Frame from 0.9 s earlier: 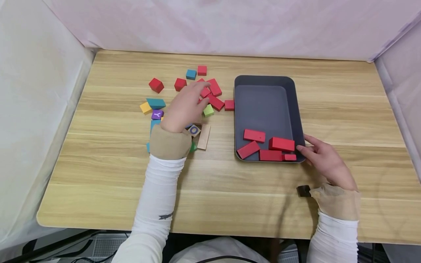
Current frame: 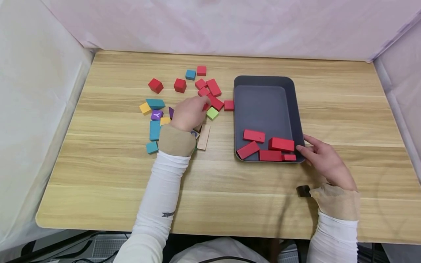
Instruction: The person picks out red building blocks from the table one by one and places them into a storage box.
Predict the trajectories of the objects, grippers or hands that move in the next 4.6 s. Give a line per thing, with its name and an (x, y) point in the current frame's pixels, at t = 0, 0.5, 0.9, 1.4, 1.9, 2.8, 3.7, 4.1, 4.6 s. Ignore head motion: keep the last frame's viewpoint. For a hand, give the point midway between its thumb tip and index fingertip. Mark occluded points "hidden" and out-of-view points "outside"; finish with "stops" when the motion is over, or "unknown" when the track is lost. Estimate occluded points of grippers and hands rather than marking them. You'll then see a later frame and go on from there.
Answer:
small red block: (206, 106) (206, 115) (207, 108) (228, 113) (244, 122) (247, 138) stops
left hand: (208, 108) (208, 114) (211, 108) (233, 112) (246, 125) (247, 137) (248, 128) (222, 115) (199, 107)

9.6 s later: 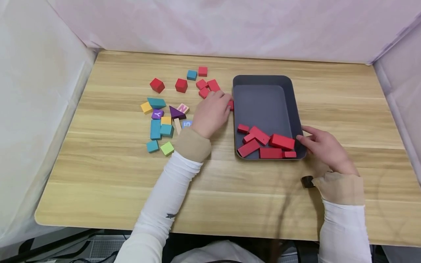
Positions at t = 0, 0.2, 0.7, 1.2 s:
left hand: (233, 103) (229, 105) (231, 111) (227, 111)

